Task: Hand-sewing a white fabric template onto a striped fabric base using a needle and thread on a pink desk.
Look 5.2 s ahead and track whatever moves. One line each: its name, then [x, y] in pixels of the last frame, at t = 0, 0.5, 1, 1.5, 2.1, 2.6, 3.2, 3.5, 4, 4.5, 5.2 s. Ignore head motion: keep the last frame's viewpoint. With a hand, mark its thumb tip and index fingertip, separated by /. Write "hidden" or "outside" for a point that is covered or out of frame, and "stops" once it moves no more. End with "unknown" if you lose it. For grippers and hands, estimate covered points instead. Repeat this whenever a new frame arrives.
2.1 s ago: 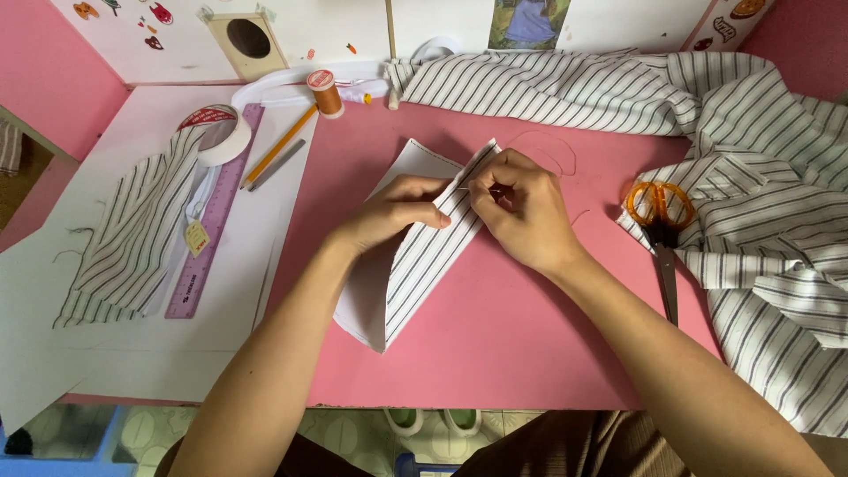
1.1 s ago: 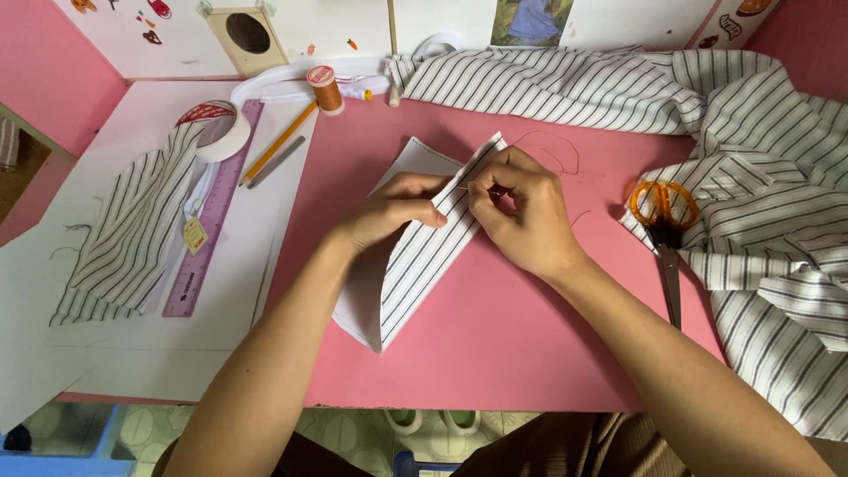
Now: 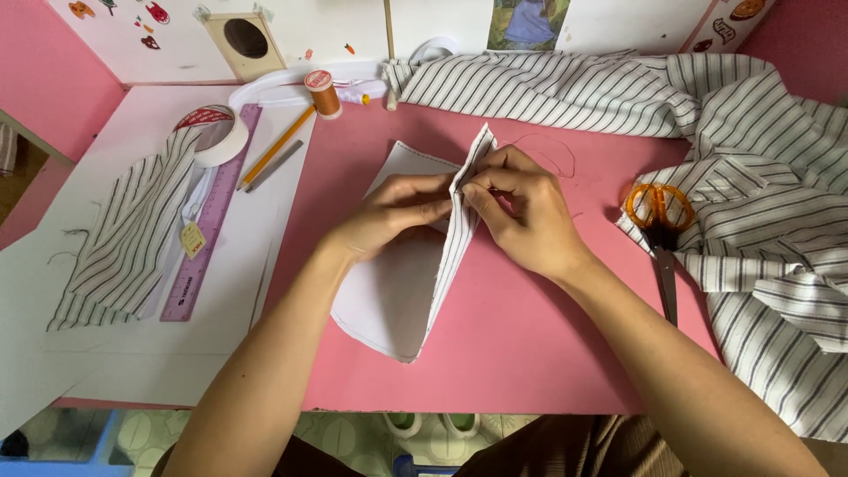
white and striped fabric panel: [417, 252] [423, 264] [424, 265] [420, 260] [436, 258] [432, 265] [463, 253] [459, 258] [459, 258] [464, 254] [424, 191]
sewing needle with thread: [461, 189] [466, 187] [472, 177] [475, 170] [475, 173] [464, 179] [342, 100] [439, 152] [425, 258] [471, 178] [660, 92]
left hand: [459, 206]/[475, 176] [475, 198]/[472, 168] [459, 182]/[470, 178] [460, 177]/[462, 163] [476, 187]/[474, 166] [454, 183]/[460, 179] [326, 104]/[327, 109] [439, 159]/[437, 153] [433, 166]/[456, 111] [427, 171]/[415, 169] [356, 136]/[343, 140]
right hand: [471, 187]/[466, 201] [474, 179]/[470, 204] [492, 157]/[473, 183] [483, 164]/[478, 177] [478, 174]/[474, 180] [474, 186]/[468, 159] [527, 185]/[525, 172] [481, 191]/[469, 144] [426, 266]/[438, 297] [474, 185]/[469, 219] [668, 86]/[631, 133]

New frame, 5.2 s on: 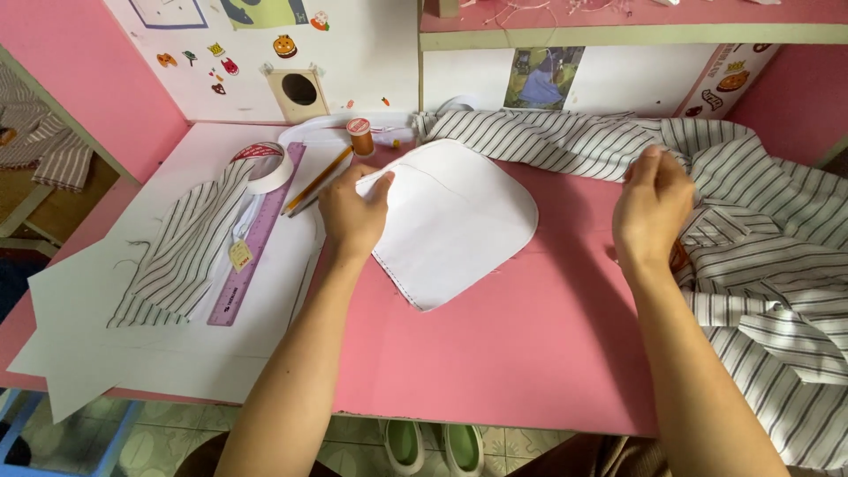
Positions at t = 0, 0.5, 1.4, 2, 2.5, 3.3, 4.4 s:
white and striped fabric panel: [448, 223] [510, 256] [452, 220] [467, 233] [501, 256] [516, 262] [527, 279]
sewing needle with thread: [652, 150] [519, 195] [503, 246] [475, 273] [539, 197] [503, 209] [487, 216]
left hand: [390, 173]/[378, 177] [470, 207]/[473, 211] [394, 173]/[385, 182] [434, 189]/[420, 186] [451, 209]/[450, 210] [457, 216]/[453, 211] [480, 222]/[469, 208]
right hand: [659, 145]/[629, 182] [524, 193]/[514, 219] [505, 262]/[528, 277] [486, 279]/[492, 304] [540, 203]/[539, 214] [507, 212]/[501, 231] [501, 219]/[502, 245]

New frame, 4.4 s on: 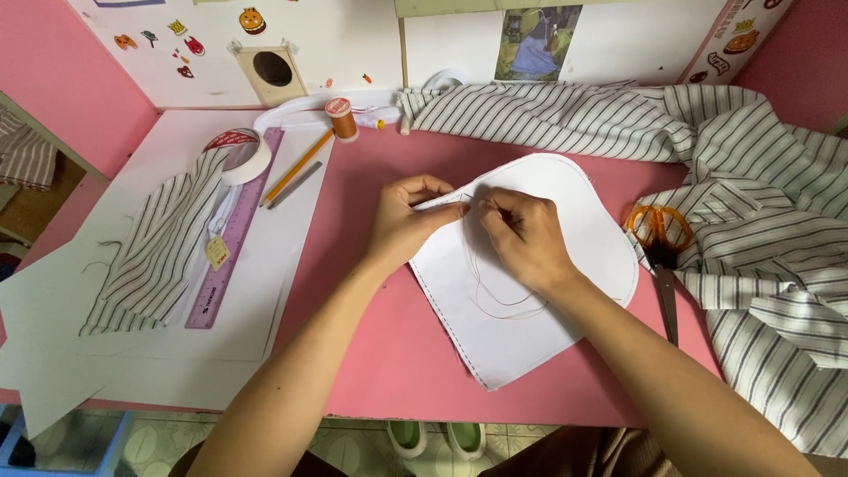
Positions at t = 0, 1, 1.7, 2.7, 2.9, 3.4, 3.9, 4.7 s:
white and striped fabric panel: [519, 269] [526, 269] [522, 265] [497, 320] [480, 313] [472, 353] [477, 367] [449, 315]
sewing needle with thread: [476, 201] [475, 205] [476, 202] [603, 151] [657, 153] [502, 190] [482, 203] [699, 130]
left hand: [469, 207]/[457, 193] [463, 210]/[471, 207] [466, 209]/[471, 201] [465, 232]/[471, 214] [448, 229]/[447, 208] [462, 260]/[465, 236] [479, 269]/[476, 246] [416, 233]/[420, 218]
right hand: [491, 203]/[493, 232] [485, 209]/[490, 232] [486, 203]/[482, 227] [641, 133]/[626, 143] [676, 145]/[658, 157] [506, 193]/[498, 210] [486, 200]/[479, 220] [709, 130]/[689, 141]

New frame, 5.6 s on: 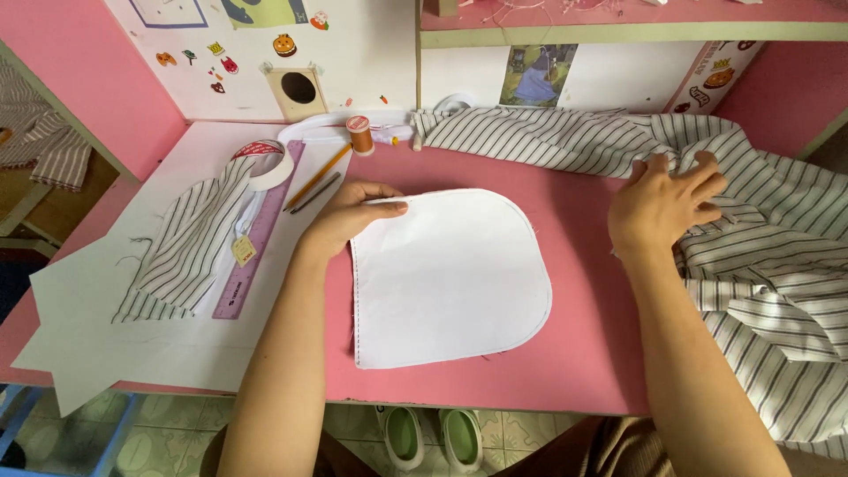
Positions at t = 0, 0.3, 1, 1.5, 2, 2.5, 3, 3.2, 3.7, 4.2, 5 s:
white and striped fabric panel: [447, 277] [468, 287] [492, 303] [499, 301] [529, 302] [496, 278] [505, 325] [491, 313] [494, 282] [460, 228] [474, 223]
sewing needle with thread: [649, 159] [615, 155] [475, 222] [482, 221] [486, 219] [504, 205] [536, 176] [492, 185] [552, 166] [529, 175] [497, 203]
left hand: [405, 209]/[409, 202] [429, 216]/[432, 204] [460, 227]/[461, 208] [465, 223]/[470, 207] [481, 225]/[487, 215] [453, 203]/[450, 193] [467, 229]/[465, 210] [476, 223]/[470, 208] [507, 219]/[490, 211] [482, 232]/[493, 204] [465, 214]/[466, 210]
right hand: [643, 163]/[648, 174] [612, 156]/[616, 172] [487, 233]/[486, 243] [493, 228]/[491, 241] [495, 223]/[498, 235] [508, 210]/[503, 225] [538, 180]/[532, 184] [498, 203]/[494, 212] [560, 160]/[547, 164] [534, 173]/[522, 177] [505, 212]/[502, 221]

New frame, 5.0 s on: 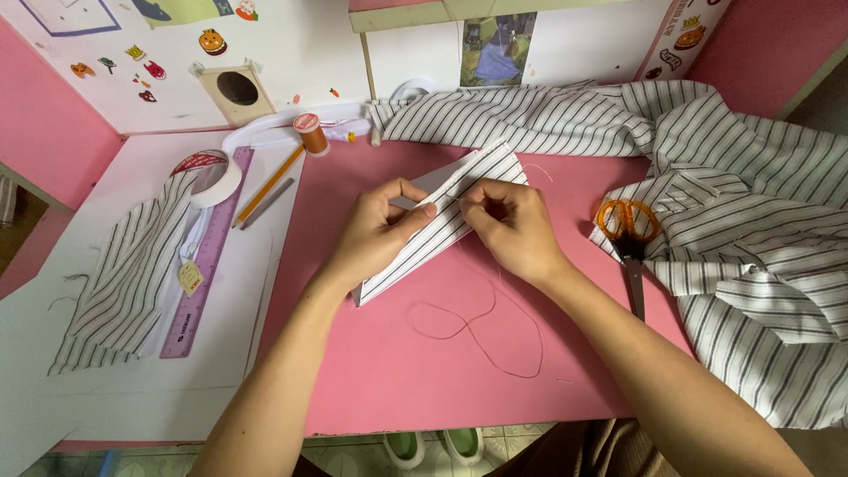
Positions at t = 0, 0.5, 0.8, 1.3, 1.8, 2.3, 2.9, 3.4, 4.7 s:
white and striped fabric panel: [437, 223] [436, 223] [437, 222] [437, 220] [436, 221] [436, 221] [399, 197] [397, 203] [415, 216]
left hand: [426, 214]/[428, 210] [425, 214]/[427, 208] [424, 214]/[428, 207] [426, 213]/[429, 206] [425, 214]/[429, 205] [424, 214]/[430, 208] [412, 211]/[443, 195] [419, 216]/[443, 201] [442, 219]/[462, 206]
right hand: [469, 209]/[465, 219] [470, 207]/[469, 218] [469, 208]/[467, 220] [470, 206]/[469, 221] [469, 205]/[467, 220] [467, 210]/[468, 222] [472, 184]/[467, 185] [474, 186]/[465, 185] [469, 183]/[460, 198]

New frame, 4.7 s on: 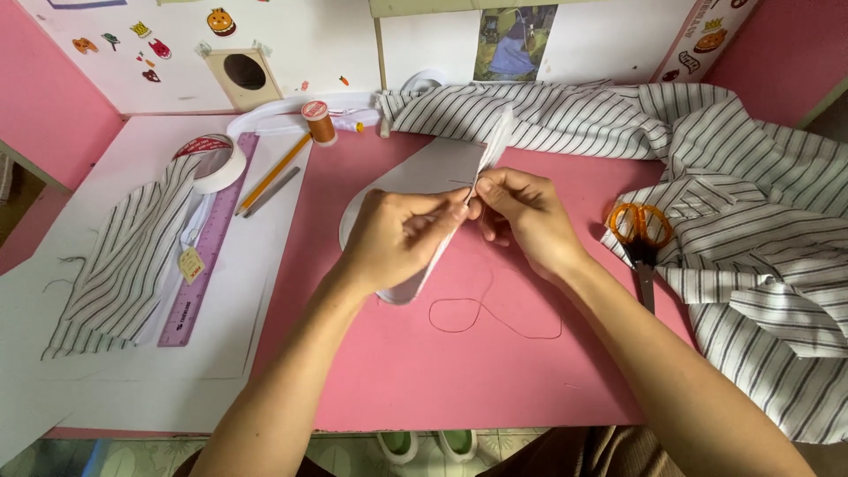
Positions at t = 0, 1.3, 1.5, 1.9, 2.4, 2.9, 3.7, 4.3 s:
white and striped fabric panel: [424, 212] [499, 302] [501, 291] [478, 251] [433, 192] [504, 249] [400, 179] [438, 219]
sewing needle with thread: [464, 183] [457, 203] [467, 199] [492, 194] [485, 216] [460, 233] [512, 352] [579, 162]
left hand: [453, 216]/[474, 203] [453, 217]/[450, 207] [456, 214]/[455, 208] [416, 191]/[414, 189] [359, 162]/[360, 154] [436, 196]/[452, 189] [316, 161]/[316, 152] [364, 175]/[366, 165]
right hand: [480, 180]/[471, 195] [467, 205]/[461, 201] [473, 195]/[472, 200] [495, 198]/[493, 198] [497, 224]/[493, 228] [464, 232]/[456, 237] [512, 356]/[516, 358] [573, 179]/[564, 165]

